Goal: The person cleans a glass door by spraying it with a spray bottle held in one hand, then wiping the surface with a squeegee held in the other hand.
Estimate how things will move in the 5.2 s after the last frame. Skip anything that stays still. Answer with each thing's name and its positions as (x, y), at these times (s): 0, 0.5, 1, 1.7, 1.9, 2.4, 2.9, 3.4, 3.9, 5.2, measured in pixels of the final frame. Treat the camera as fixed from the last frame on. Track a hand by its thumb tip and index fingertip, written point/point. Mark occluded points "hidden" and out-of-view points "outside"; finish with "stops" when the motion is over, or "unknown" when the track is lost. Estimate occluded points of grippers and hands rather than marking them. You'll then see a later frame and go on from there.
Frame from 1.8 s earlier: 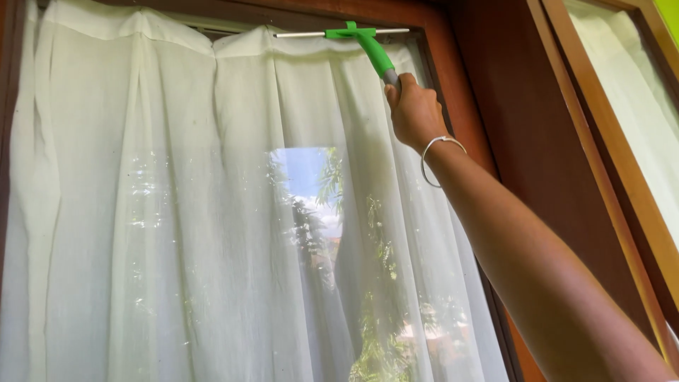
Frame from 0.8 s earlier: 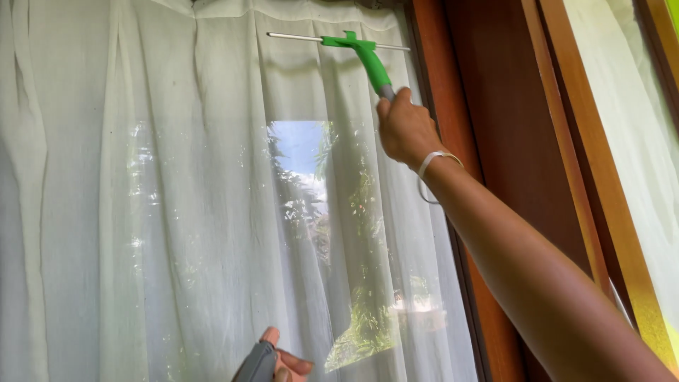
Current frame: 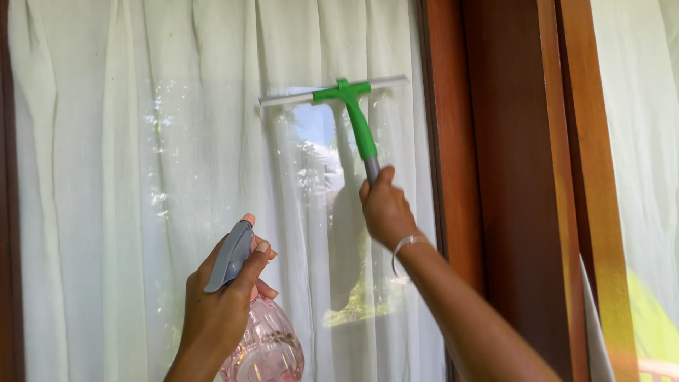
green squeegee: (356, 119) (355, 315) (328, 196) (298, 82) (288, 66) (309, 103) (281, 159) (308, 326) (292, 234) (271, 76)
pink spray bottle with gray trigger head: (257, 313) outside outside (60, 297) (62, 282) (75, 293) outside outside outside outside
left hand: (266, 240)/(256, 225) (295, 338)/(286, 309) (193, 335)/(196, 321) (45, 227)/(53, 203) (49, 220)/(49, 198) (60, 228)/(64, 205) (131, 326)/(143, 308) outside/(143, 364) (86, 323)/(104, 294) (32, 343)/(71, 338)
right hand: (365, 181)/(380, 181) outside (346, 265)/(361, 275) (276, 2)/(288, 36) outside/(282, 17) (282, 50)/(293, 67) (297, 225)/(318, 222) outside (319, 327)/(335, 312) (246, 56)/(246, 50)

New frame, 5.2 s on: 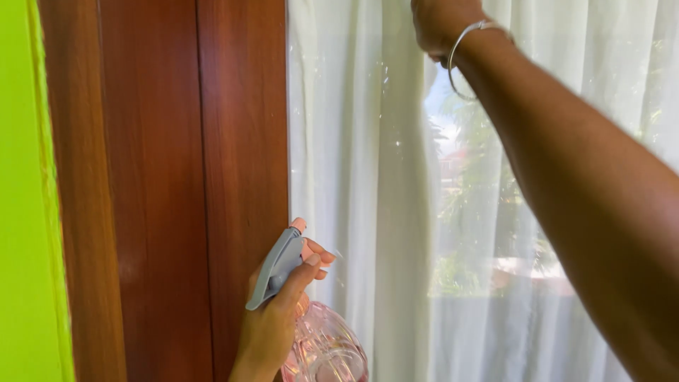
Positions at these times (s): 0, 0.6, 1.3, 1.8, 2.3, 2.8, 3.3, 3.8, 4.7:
green squeegee: (445, 63) (354, 160) (359, 270) (409, 106) (412, 129) (432, 331) (472, 318) (524, 146) outside
pink spray bottle with gray trigger head: (310, 324) (315, 360) (302, 367) (306, 308) (330, 333) outside outside outside outside
left hand: (313, 258)/(320, 260) (316, 281)/(314, 267) (304, 303)/(307, 299) (311, 255)/(314, 265) (336, 284)/(341, 281) (358, 344)/(358, 319) (358, 366)/(356, 336) (399, 335)/(391, 325) outside
right hand: (425, 46)/(425, 39) (387, 229)/(397, 219) (393, 327)/(414, 328) (401, 125)/(422, 135) (415, 179)/(438, 179) outside outside (518, 181)/(517, 201) outside

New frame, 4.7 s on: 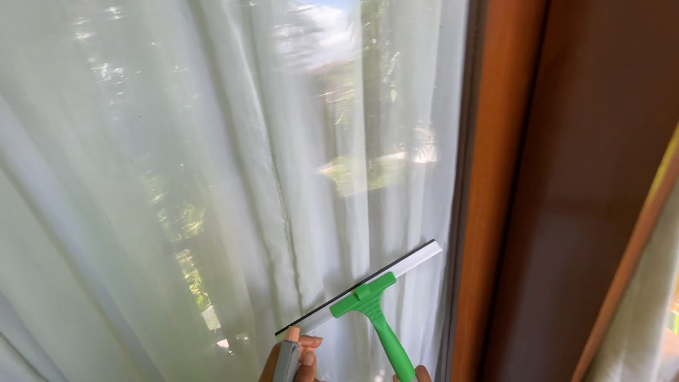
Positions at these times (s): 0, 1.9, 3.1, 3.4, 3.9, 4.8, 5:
green squeegee: (383, 332) (393, 283) (399, 152) (414, 265) outside (277, 138) (275, 130)
pink spray bottle with gray trigger head: (289, 358) hidden outside outside outside outside outside
right hand: (407, 348)/(421, 341) (393, 334)/(402, 333) (405, 237)/(412, 224) (410, 330)/(414, 332) outside (273, 206)/(287, 224) (264, 187)/(284, 207)

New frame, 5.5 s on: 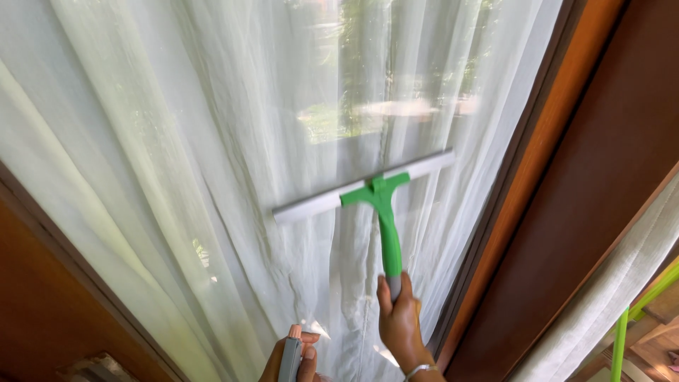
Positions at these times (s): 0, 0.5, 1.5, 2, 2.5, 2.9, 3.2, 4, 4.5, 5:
green squeegee: (387, 225) (386, 311) (270, 94) (279, 284) (327, 314) (308, 258) (235, 113) (266, 187) (276, 259) (276, 240)
pink spray bottle with gray trigger head: (291, 358) outside outside outside outside outside outside outside outside outside
left hand: (305, 348)/(303, 334) (306, 352)/(302, 332) outside/(262, 376) outside/(296, 376) outside outside outside/(265, 370) outside outside outside
right hand: (380, 278)/(386, 281) (387, 356)/(396, 357) (277, 187)/(284, 216) (308, 330)/(318, 337) (355, 350)/(366, 353) (348, 317)/(350, 316) (264, 223)/(272, 230) (269, 265)/(282, 272) (295, 318)/(309, 319) (301, 315)/(310, 320)

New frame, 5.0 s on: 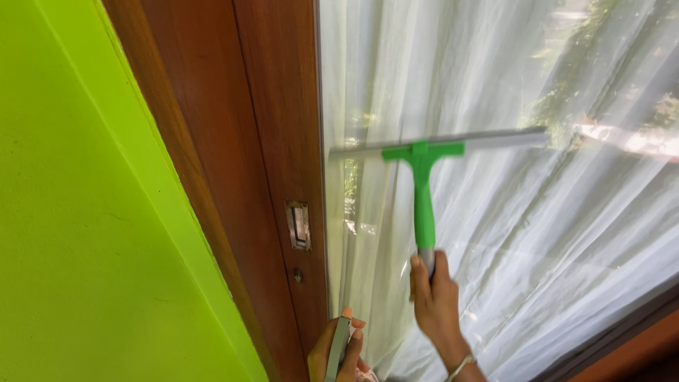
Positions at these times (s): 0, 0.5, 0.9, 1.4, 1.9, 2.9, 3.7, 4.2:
green squeegee: (422, 193) (414, 181) (400, 252) (397, 308) (407, 318) (454, 280) (453, 339) (573, 262)
pink spray bottle with gray trigger head: (342, 351) (347, 353) (330, 332) (324, 321) (335, 346) (368, 353) (389, 333) (393, 336)
left hand: (357, 335)/(356, 316) (355, 327)/(350, 307) (339, 295)/(340, 288) (332, 285)/(334, 272) (343, 306)/(343, 296) (383, 345)/(385, 340) (403, 304)/(406, 298) (413, 304)/(413, 304)
right hand: (415, 257)/(419, 266) (408, 237)/(413, 244) (395, 295)/(404, 301) (398, 342)/(406, 349) (415, 366)/(426, 375) (452, 323)/(461, 334) outside (540, 315)/(536, 321)

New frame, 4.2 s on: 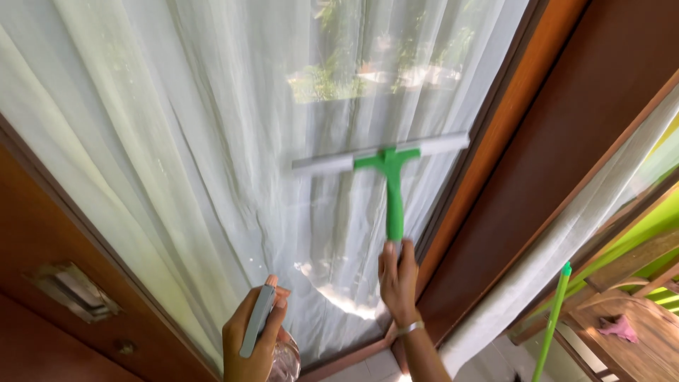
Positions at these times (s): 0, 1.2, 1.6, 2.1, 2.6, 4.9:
green squeegee: (394, 191) (379, 259) (436, 101) (426, 141) (387, 247) (393, 253)
pink spray bottle with gray trigger head: (276, 344) (343, 336) (315, 319) (303, 315) (313, 347) (318, 340)
left hand: (282, 299)/(284, 298) (355, 340)/(353, 319) (329, 315)/(325, 311) (314, 313)/(309, 307) (364, 325)/(371, 329) (327, 345)/(325, 340)
right hand: (387, 245)/(386, 250) (394, 301)/(403, 303) (443, 168)/(441, 177) (424, 188)/(421, 199) (390, 280)/(396, 282) (385, 282)/(384, 288)

